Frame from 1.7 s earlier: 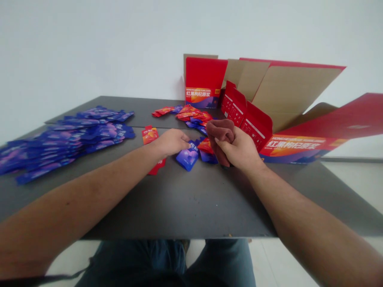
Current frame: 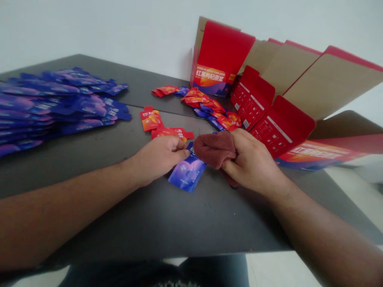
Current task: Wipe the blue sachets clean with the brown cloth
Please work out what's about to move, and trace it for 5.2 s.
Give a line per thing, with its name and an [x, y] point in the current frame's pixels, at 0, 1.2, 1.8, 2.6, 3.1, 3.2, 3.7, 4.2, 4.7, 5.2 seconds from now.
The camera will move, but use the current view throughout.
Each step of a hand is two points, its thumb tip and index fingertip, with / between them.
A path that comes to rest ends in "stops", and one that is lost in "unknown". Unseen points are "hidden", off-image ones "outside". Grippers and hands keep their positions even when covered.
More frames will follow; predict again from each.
brown cloth: [215, 149] [206, 155] [199, 166] [207, 153] [199, 171] [205, 159] [205, 157] [202, 162] [206, 157] [198, 176]
blue sachet: [189, 168] [193, 166] [189, 170] [191, 173] [187, 178] [191, 173] [190, 176] [190, 176] [190, 175] [186, 182]
left hand: [192, 154]/[189, 159] [196, 155]/[191, 155] [196, 159]/[185, 154] [197, 160]/[189, 158] stops
right hand: [223, 156]/[224, 152] [215, 160]/[216, 159] [211, 167]/[208, 164] [216, 162]/[215, 158] [212, 169]/[210, 167] [215, 164]/[213, 160] [217, 163]/[215, 159] [215, 165]/[214, 162] [216, 163]/[214, 159] [212, 172]/[208, 168]

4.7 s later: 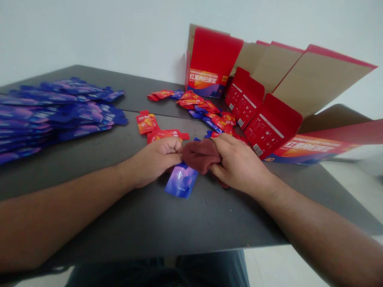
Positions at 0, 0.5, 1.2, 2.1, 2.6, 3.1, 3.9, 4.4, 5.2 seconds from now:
brown cloth: [200, 155] [193, 174] [197, 163] [200, 155] [202, 153] [199, 158] [200, 155] [197, 161] [188, 174]
blue sachet: [184, 173] [179, 180] [182, 176] [183, 175] [183, 173] [182, 176] [182, 173] [182, 175] [188, 153]
right hand: [210, 161]/[208, 158] [206, 170]/[202, 166] [209, 163]/[208, 159] [211, 161]/[209, 156] [210, 160]/[209, 155] [211, 161]/[209, 157] [210, 161]/[209, 156] [209, 163]/[207, 157] [202, 173]/[197, 166]

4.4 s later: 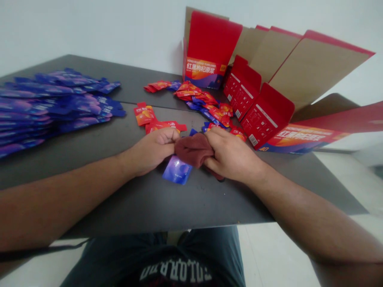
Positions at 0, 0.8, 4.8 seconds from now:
brown cloth: [193, 150] [185, 162] [195, 146]
blue sachet: [180, 163] [184, 142] [183, 153]
right hand: [205, 151]/[203, 146] [198, 161]/[193, 155] [204, 151]/[202, 146]

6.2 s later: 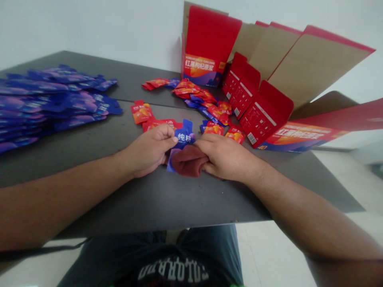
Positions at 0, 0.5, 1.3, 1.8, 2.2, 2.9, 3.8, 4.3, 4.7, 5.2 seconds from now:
brown cloth: [189, 160] [193, 150] [189, 154] [187, 159] [188, 159] [191, 149] [188, 159] [193, 147] [193, 146] [188, 158]
blue sachet: [180, 145] [180, 152] [179, 150] [180, 144] [181, 144] [180, 153] [181, 145] [180, 154] [180, 154] [181, 145]
right hand: [201, 160]/[194, 153] [201, 156]/[198, 150] [200, 157]/[196, 151] [200, 157]/[196, 151] [200, 158]/[196, 152] [202, 153]/[199, 146] [200, 159]/[196, 153] [202, 151]/[201, 146] [204, 151]/[201, 146] [200, 158]/[197, 151]

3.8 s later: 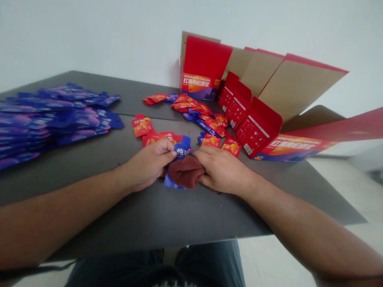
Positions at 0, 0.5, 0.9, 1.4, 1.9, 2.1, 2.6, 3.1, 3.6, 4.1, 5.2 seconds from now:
brown cloth: [186, 171] [191, 159] [191, 158] [186, 170] [190, 159] [186, 171] [190, 161] [184, 175] [188, 163] [184, 174] [186, 168]
blue sachet: [179, 158] [178, 167] [178, 167] [179, 157] [177, 167] [179, 157] [177, 168] [180, 158] [177, 168] [179, 158] [177, 161]
right hand: [198, 171]/[194, 165] [200, 163]/[198, 158] [201, 163]/[199, 157] [198, 170]/[194, 163] [201, 163]/[198, 158] [198, 171]/[193, 164] [199, 166]/[198, 161] [197, 173]/[193, 166] stops

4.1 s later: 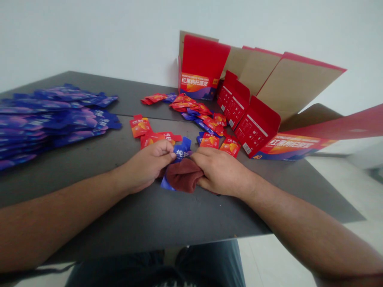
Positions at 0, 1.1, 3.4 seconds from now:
brown cloth: [183, 175] [185, 168] [206, 160]
blue sachet: [178, 159] [176, 161] [167, 174]
left hand: [180, 158]/[173, 156] [178, 159]/[172, 156] [184, 157]/[190, 165]
right hand: [196, 172]/[191, 165] [196, 170]/[194, 164] [198, 164]/[196, 161]

